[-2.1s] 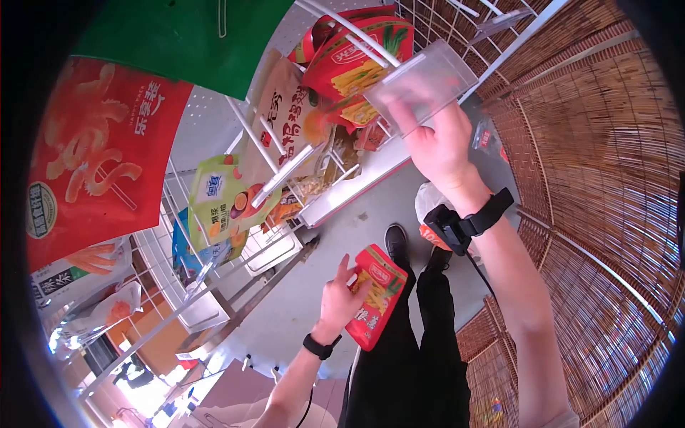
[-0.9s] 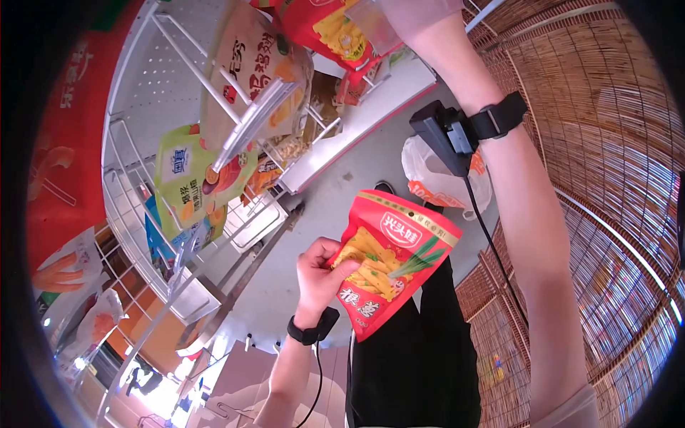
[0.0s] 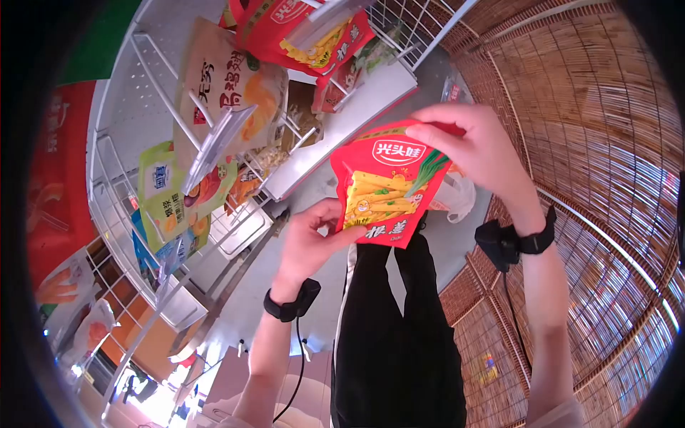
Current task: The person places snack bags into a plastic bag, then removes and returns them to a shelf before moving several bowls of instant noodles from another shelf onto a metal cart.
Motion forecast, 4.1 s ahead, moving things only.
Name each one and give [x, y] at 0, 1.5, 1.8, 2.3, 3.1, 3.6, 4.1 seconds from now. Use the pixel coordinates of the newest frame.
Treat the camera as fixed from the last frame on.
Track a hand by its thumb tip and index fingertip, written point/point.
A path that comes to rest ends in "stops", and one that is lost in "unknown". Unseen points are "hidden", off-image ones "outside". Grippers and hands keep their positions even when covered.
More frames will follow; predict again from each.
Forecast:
red snack pouch: [387, 187] [320, 47] [320, 50] [324, 45] [316, 34] stops
white and orange plastic bag: [455, 195] [455, 195] [455, 195] [455, 195] [455, 195] [472, 176] [619, 228]
left hand: [360, 229]/[353, 216] [340, 225]/[331, 213] [337, 232]/[330, 219] [337, 234]/[331, 222] [366, 206]/[360, 197] [406, 172]/[394, 166] [434, 232]/[427, 218]
right hand: [416, 135]/[413, 126] [330, 23]/[331, 8] [337, 19]/[338, 7] [317, 9]/outside [430, 184]/[436, 170] [452, 277]/[455, 275] [467, 251]/[483, 236]

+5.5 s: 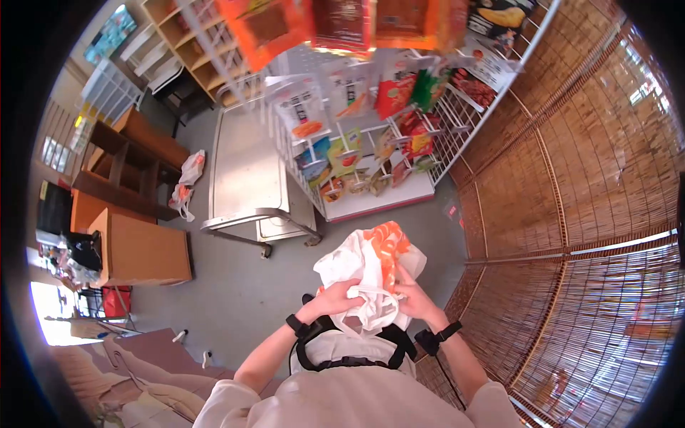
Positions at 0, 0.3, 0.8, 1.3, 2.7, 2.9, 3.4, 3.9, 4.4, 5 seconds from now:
white and orange plastic bag: [369, 273] [182, 293] [102, 247] [91, 165] [141, 151] [211, 228] [211, 228] [211, 228] [211, 228] hidden
left hand: [364, 301]/[359, 280] [280, 308]/[286, 295] [191, 294]/[168, 269] [151, 240]/[148, 227] [161, 200]/[161, 201] [160, 193]/[162, 193] [175, 145]/[179, 144] [178, 146]/[181, 148] [189, 96]/[191, 98] [189, 77]/[190, 77]
right hand: [389, 302]/[383, 291] [269, 324]/[280, 265] [193, 282]/[195, 283] [143, 237]/[140, 234] [193, 179]/[200, 175] [190, 171]/[199, 171] [196, 111]/[204, 109] [215, 96]/[224, 96] [210, 71]/[219, 71] [214, 47]/[220, 46]

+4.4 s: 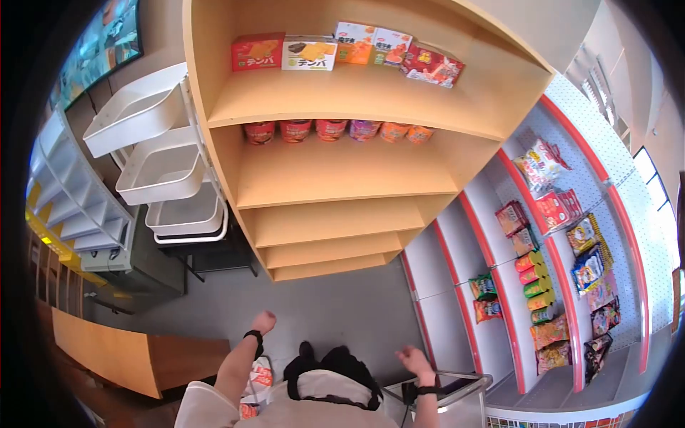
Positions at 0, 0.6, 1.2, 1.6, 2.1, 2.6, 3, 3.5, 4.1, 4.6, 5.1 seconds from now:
orange tomato egg noodle bowl: [421, 135] [421, 135] [421, 135] [421, 135] [421, 135] [421, 135] [422, 133] [421, 133] [451, 197] [437, 201] [449, 221]
left hand: [273, 318]/[273, 319] [289, 302]/[290, 299] [302, 238]/[303, 234] [306, 186]/[304, 180] [358, 159]/[358, 151] [425, 146]/[426, 135] [424, 139]/[424, 117] [434, 136]/[425, 117] [456, 200]/[453, 183] [430, 144]/[425, 122] [418, 117]/[413, 94]
right hand: [395, 353]/[404, 349] [380, 281]/[384, 275] [385, 258]/[387, 253] [398, 265]/[401, 260] [402, 266]/[406, 264] [416, 263]/[418, 261] [432, 288]/[434, 287] [434, 293]/[436, 292] [444, 215]/[466, 200] [435, 213]/[454, 200] [446, 231]/[464, 219]

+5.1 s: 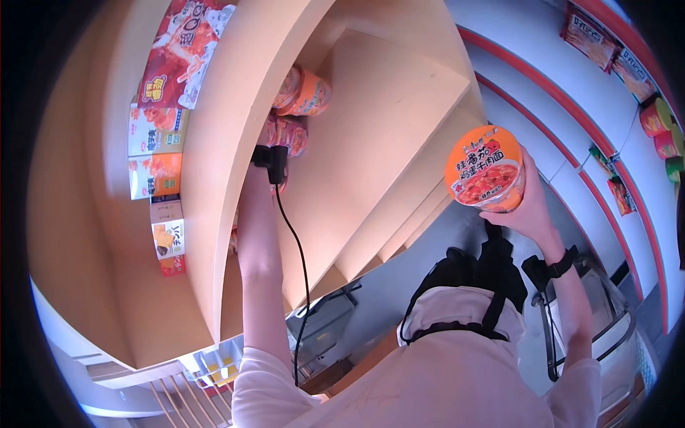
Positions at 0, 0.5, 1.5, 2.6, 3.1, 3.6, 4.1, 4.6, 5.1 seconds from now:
orange tomato egg noodle bowl: [488, 170] [505, 169] [530, 195] [429, 365] [446, 387] [502, 380] [515, 369] [514, 359] [511, 357]
orange spicy beef noodle bowl: [285, 86] [285, 85] [331, 110] [392, 343] [410, 363] [464, 375] [469, 371] [468, 369] [462, 369]
left hand: [283, 71]/[242, 65] [281, 60]/[244, 53] [343, 135]/[309, 94] [390, 356]/[391, 337] [415, 376]/[411, 361] [470, 385]/[465, 373] [476, 378]/[455, 367] [472, 378]/[461, 364] [465, 382]/[457, 367]
right hand: [487, 213]/[513, 144] [500, 209]/[533, 147] [519, 235]/[560, 175] [422, 385]/[460, 352] [439, 408]/[475, 371] [511, 398]/[515, 372] [518, 383]/[522, 365] [512, 377]/[520, 357] [511, 372]/[516, 356]

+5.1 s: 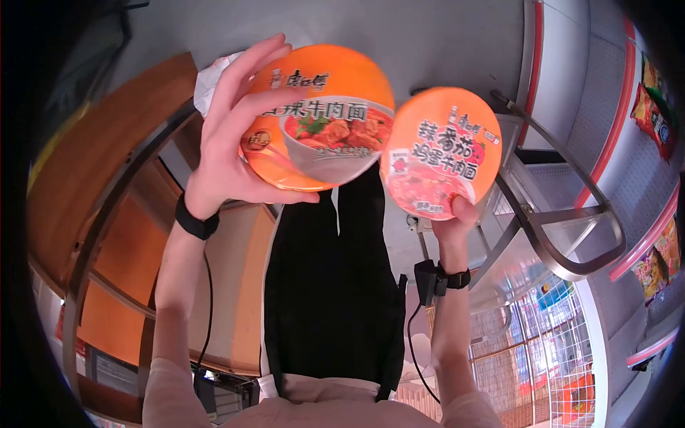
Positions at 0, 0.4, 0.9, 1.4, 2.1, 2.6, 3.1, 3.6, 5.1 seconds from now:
orange tomato egg noodle bowl: [440, 153] [423, 150] [394, 133] [391, 128] [403, 141] [430, 147] [440, 173] [448, 170] [456, 152]
orange spicy beef noodle bowl: [318, 118] [298, 127] [275, 134] [246, 129] [254, 139] [235, 141] [277, 158] [311, 158] [449, 189]
left hand: [312, 182]/[307, 88] [286, 135]/[287, 55] [273, 135]/[260, 69] [224, 130]/[227, 73] [233, 144]/[218, 98] [235, 132]/[201, 103] [277, 153]/[239, 121] [313, 178]/[269, 127] [416, 199]/[420, 173]
right hand: [453, 196]/[444, 158] [458, 184]/[432, 151] [453, 146]/[410, 128] [463, 128]/[408, 108] [463, 150]/[412, 121] [471, 158]/[435, 133] [477, 177]/[455, 151] [470, 172]/[454, 151] [453, 206]/[443, 192]

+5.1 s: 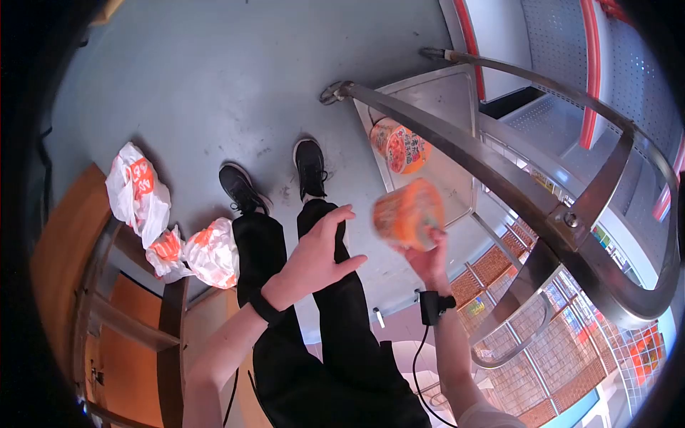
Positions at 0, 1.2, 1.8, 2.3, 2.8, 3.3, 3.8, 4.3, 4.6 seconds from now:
orange spicy beef noodle bowl: [409, 215] [477, 101] [482, 98] stops
left hand: [361, 256]/[349, 214] [276, 226]/[274, 207] [255, 232]/[250, 214] [152, 333]/[136, 311] unknown
right hand: [429, 231]/[408, 213] [481, 120]/[476, 116] [484, 143]/[467, 137] [337, 231]/[340, 227] unknown

